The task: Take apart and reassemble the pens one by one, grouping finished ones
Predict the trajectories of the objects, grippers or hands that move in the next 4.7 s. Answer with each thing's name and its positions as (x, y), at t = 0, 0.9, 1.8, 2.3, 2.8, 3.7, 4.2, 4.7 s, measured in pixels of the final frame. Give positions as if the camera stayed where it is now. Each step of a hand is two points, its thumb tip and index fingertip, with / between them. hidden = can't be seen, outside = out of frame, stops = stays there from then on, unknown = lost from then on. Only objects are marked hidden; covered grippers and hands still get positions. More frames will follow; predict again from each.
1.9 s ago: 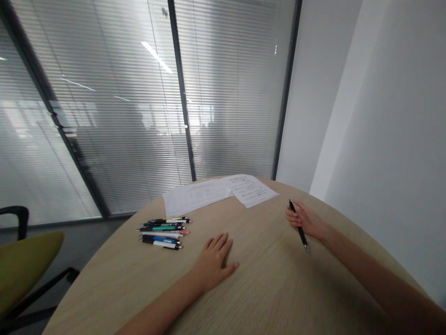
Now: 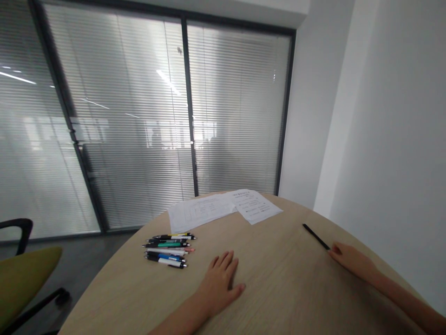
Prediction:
black pen: (317, 237) (317, 225) stops
right hand: (330, 251)/(337, 257) (328, 234)/(331, 240) (335, 226)/(333, 225) (277, 291)/(265, 268) stops

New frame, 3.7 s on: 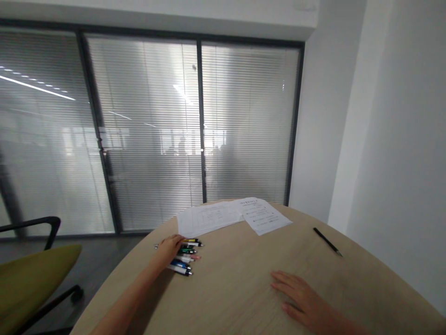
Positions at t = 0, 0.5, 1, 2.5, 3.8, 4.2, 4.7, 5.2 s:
yellow pen barrel: (186, 240) hidden hidden (208, 240) (210, 245) (213, 246) (226, 251) (244, 258)
black rubber pen grip: hidden hidden hidden (212, 256) (213, 261) (217, 262) (232, 266) (255, 273)

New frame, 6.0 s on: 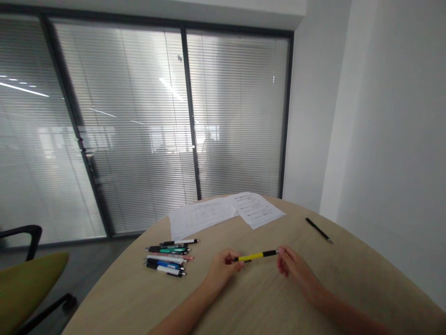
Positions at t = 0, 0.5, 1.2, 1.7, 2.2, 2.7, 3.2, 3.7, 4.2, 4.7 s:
black rubber pen grip: (270, 253) (275, 259) (272, 258) (273, 260) (268, 258) (270, 265) (267, 261) (268, 264) (267, 263) (264, 258)
left hand: (245, 263)/(240, 262) (249, 268)/(244, 268) (240, 250)/(241, 272) (242, 255)/(241, 276) (238, 248)/(234, 272) (238, 250)/(235, 273) (235, 248)/(234, 268) stops

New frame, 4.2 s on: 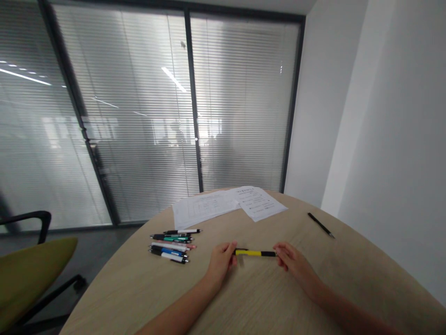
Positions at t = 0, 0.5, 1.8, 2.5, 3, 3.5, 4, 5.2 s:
black rubber pen grip: (268, 254) (265, 249) (268, 250) (266, 251) (265, 249) (265, 250) (263, 246) (266, 254)
right hand: (276, 249)/(273, 252) (278, 250)/(274, 246) (287, 245)/(281, 240) (281, 253)/(276, 254) (286, 251)/(279, 252) (287, 250)/(280, 250) (287, 251)/(279, 249) (286, 256)/(282, 257)

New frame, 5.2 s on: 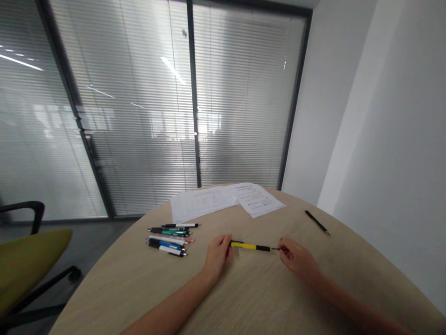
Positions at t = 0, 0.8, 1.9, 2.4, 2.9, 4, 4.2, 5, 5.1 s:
yellow pen barrel: (249, 247) (259, 262) (264, 268) stops
thin ink refill: (276, 248) (278, 235) (261, 254) (255, 247) (249, 226) (254, 235) (253, 237) stops
black rubber pen grip: (263, 248) (274, 267) (281, 271) stops
left hand: (232, 232)/(230, 251) (245, 248)/(244, 261) (246, 253)/(247, 260) (240, 244)/(240, 248) (237, 226)/(236, 231) (249, 221)/(247, 214) (251, 223)/(250, 216) (249, 235)/(248, 239) (249, 247)/(247, 248)
right hand: (283, 251)/(279, 253) (287, 239)/(284, 242) (276, 256)/(270, 258) (288, 233)/(285, 234) (288, 233)/(284, 234) (285, 235)/(281, 235) (284, 236)/(281, 236) (274, 241)/(267, 234) (272, 241)/(265, 235)

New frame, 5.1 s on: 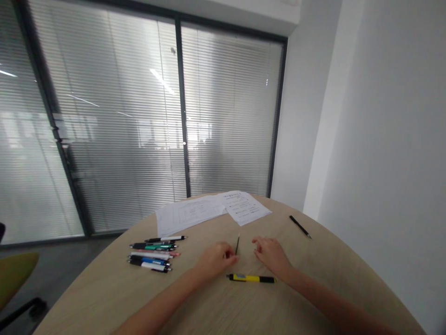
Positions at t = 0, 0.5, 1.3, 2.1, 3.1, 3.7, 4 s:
yellow pen barrel: (250, 278) (250, 279) (245, 254) (229, 240) (220, 232) (222, 234) (231, 243)
black rubber pen grip: (267, 279) (267, 281) (266, 252) (272, 240) (227, 253) stops
left hand: (236, 258)/(234, 260) (236, 284)/(238, 280) (228, 256)/(227, 264) (217, 244)/(214, 257) (209, 239)/(211, 246) (209, 239)/(211, 247) (216, 244)/(213, 257)
right hand: (259, 250)/(252, 245) (256, 248)/(253, 249) (267, 256)/(263, 255) (274, 243)/(271, 242) (229, 258)/(230, 259) (233, 258)/(234, 254) (252, 254)/(248, 240)

